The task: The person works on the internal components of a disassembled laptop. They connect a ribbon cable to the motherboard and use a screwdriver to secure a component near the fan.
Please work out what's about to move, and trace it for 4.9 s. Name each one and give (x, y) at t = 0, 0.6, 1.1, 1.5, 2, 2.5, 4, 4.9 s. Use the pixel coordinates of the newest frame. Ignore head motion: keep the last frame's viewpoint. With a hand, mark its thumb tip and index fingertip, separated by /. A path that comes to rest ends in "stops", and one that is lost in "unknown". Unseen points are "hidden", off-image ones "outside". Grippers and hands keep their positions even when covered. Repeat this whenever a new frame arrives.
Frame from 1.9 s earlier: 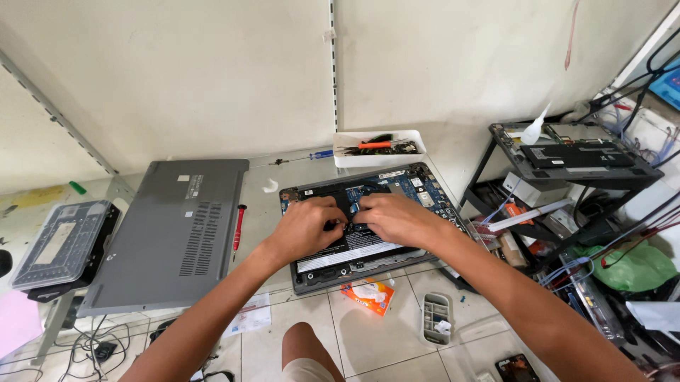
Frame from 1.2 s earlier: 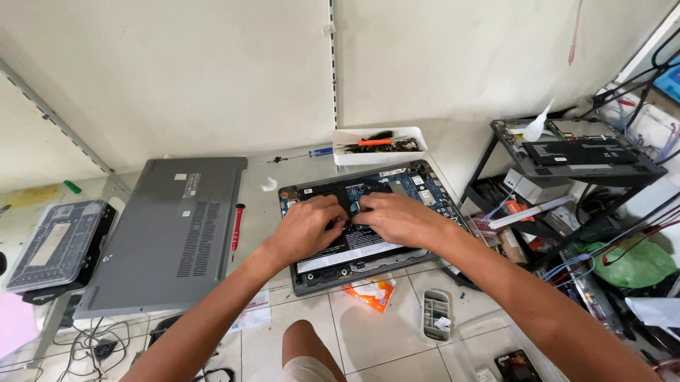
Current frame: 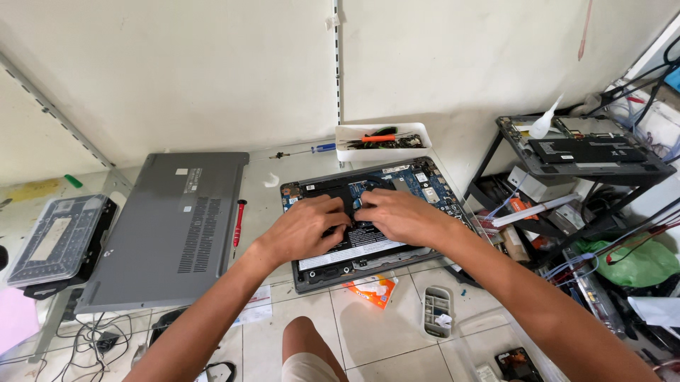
blue-handled screwdriver: (321, 149) (321, 149) (321, 149) (321, 149) (321, 149) (321, 149) (321, 149) (356, 151)
thin metal tool with dark magnet: (280, 155) (280, 155) (280, 155) (280, 155) (280, 155) (280, 155) (280, 155) (305, 151)
left hand: (343, 226)/(342, 229) (339, 227)/(337, 233) (336, 224)/(339, 227) (340, 224)/(354, 214) (356, 226)/(361, 220) (359, 219)/(363, 218) (247, 152)/(254, 144) (299, 155)/(300, 144)
right hand: (377, 213)/(356, 222) (376, 213)/(356, 225) (384, 207)/(363, 197) (390, 209)/(367, 204) (433, 207)/(411, 196) (432, 206)/(418, 196) (331, 143)/(327, 140) (347, 153)/(348, 138)

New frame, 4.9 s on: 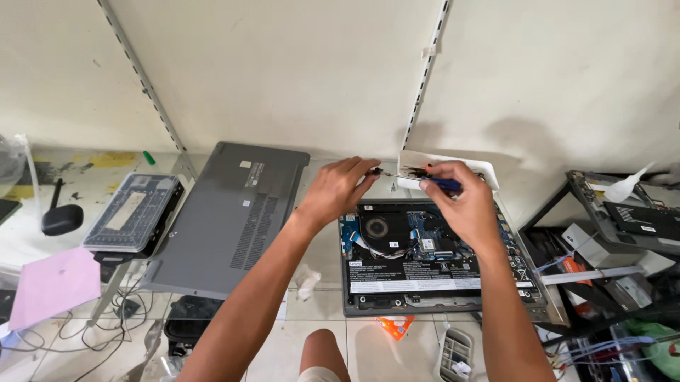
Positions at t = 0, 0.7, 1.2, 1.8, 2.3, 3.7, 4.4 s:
blue-handled screwdriver: (433, 183) (453, 183) (446, 182) (442, 182) (457, 181) (459, 180) (473, 180)
thin metal tool with dark magnet: (376, 171) (392, 171) (388, 171) (382, 169) (383, 159) (381, 154) hidden
left hand: (374, 175)/(378, 165) (386, 176)/(390, 167) (383, 175)/(385, 169) (373, 170)/(375, 167) (351, 154)/(354, 151) (346, 147)/(352, 146) (341, 155)/(357, 171)
right hand: (424, 182)/(429, 168) (451, 180)/(451, 174) (446, 180)/(446, 173) (438, 180)/(438, 177) (455, 177)/(453, 173) (448, 178)/(450, 170) (465, 178)/(470, 175)

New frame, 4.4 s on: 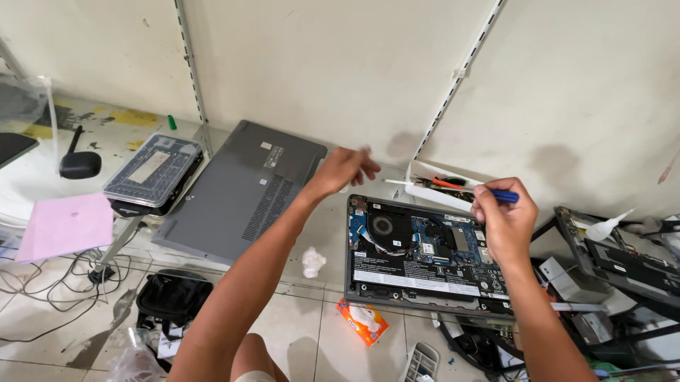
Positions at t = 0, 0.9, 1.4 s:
blue-handled screwdriver: (483, 193) (441, 182) (434, 176)
left hand: (367, 150)/(377, 168) (363, 200)/(365, 191) (362, 201)/(364, 192)
right hand: (478, 190)/(483, 187) (434, 179)/(439, 177) (430, 176)/(430, 173)

